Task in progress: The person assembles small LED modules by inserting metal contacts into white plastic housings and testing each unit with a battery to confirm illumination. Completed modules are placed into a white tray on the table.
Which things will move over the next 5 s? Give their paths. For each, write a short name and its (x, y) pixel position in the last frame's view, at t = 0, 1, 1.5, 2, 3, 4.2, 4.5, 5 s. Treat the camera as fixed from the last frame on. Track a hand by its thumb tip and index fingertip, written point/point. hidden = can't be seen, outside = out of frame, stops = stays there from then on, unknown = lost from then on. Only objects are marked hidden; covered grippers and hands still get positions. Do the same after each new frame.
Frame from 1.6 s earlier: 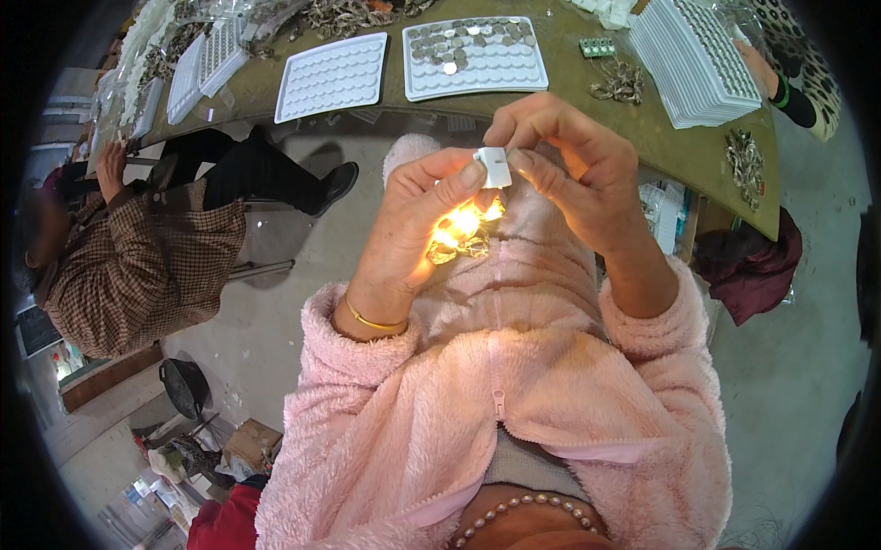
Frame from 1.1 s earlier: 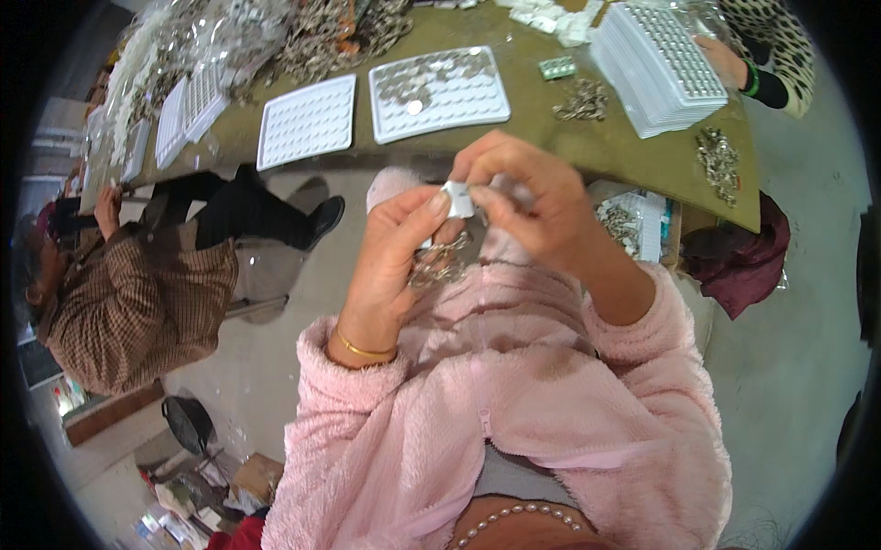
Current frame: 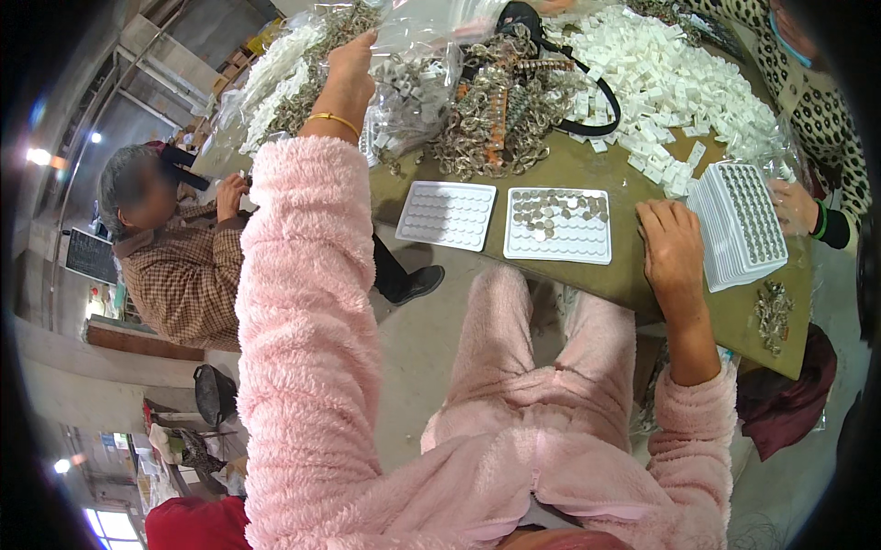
white hinged plastic housing: hidden hidden (595, 146) (631, 166) (549, 307) (555, 334) (562, 325) (568, 283)
green circuit board strip with wire bundles: hidden (640, 229) (652, 202) (665, 189) (570, 338) (572, 364) (575, 366) hidden
coiled LED wire string with small board: hidden hidden hidden hidden (560, 374) (560, 402) (567, 397) (570, 338)
left hand: (371, 27)/(370, 34) (616, 160)/(623, 147) (606, 136)/(594, 122) (646, 173)/(644, 162) (545, 328)/(548, 312) (546, 355)/(549, 337) (554, 349)/(559, 337) (568, 302)/(573, 293)
right hand: (648, 231)/(642, 204) (629, 237)/(633, 217) (651, 208)/(649, 187) (653, 195)/(652, 171) (568, 342)/(571, 330) (570, 365)/(567, 353) (567, 362)/(570, 350) (584, 312)/(595, 311)

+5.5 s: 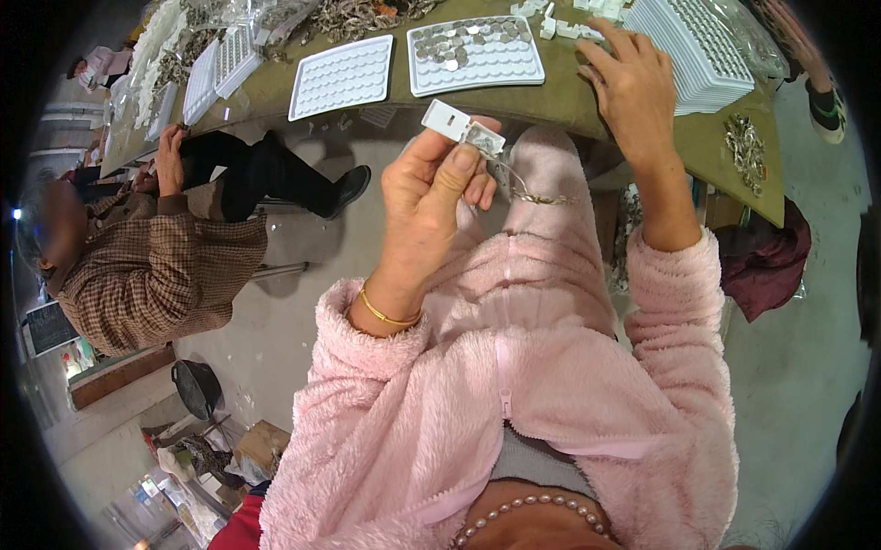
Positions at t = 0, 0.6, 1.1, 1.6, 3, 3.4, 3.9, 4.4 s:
white hinged plastic housing: (464, 129) (478, 154) (484, 161) (483, 147) (408, 125) (415, 122) (435, 127) (437, 126)
coiled LED wire string with small board: (530, 194) (581, 190) (583, 196) (514, 207) hidden hidden (464, 175) (450, 179)
left hand: (473, 147)/(492, 125) (490, 171)/(496, 146) (494, 175)/(495, 148) (477, 163)/(509, 152) (416, 146)/(428, 136) (421, 143)/(435, 130) (442, 147)/(458, 141) (438, 144)/(452, 141)
right hand: (587, 59)/(586, 45) (521, 186)/(530, 176) (528, 178)/(535, 173) (512, 166)/(528, 142) (471, 70)/(462, 62) (468, 78)/(452, 69) (451, 134)/(445, 124) (460, 83)/(451, 76)

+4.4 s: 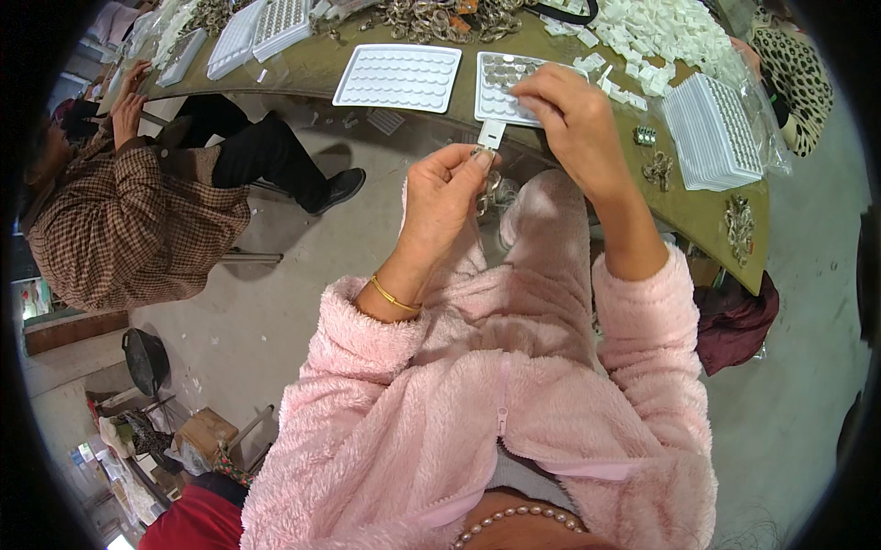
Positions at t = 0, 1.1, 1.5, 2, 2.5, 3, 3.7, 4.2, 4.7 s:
white hinged plastic housing: (490, 137) (490, 133) (490, 140) (549, 167) (549, 178) (552, 192) (540, 180) (560, 200) (553, 200)
coiled LED wire string with small board: (489, 192) (504, 191) (504, 194) (524, 229) (542, 240) (542, 226) (532, 222) (517, 233) (528, 231)
left hand: (489, 155)/(498, 157) (497, 156)/(505, 139) (500, 164)/(505, 144) (533, 187)/(547, 187) (528, 172)/(547, 184) (532, 187)/(553, 187) (533, 185)/(544, 177) (555, 205)/(562, 195) (546, 194)/(560, 200)
right hand: (524, 104)/(519, 95) (512, 133)/(513, 121) (512, 147)/(507, 137) (550, 159)/(542, 154) (551, 189)/(544, 158) (550, 203)/(563, 177) (594, 182)/(606, 154) (583, 195)/(589, 193) (566, 198)/(567, 194)

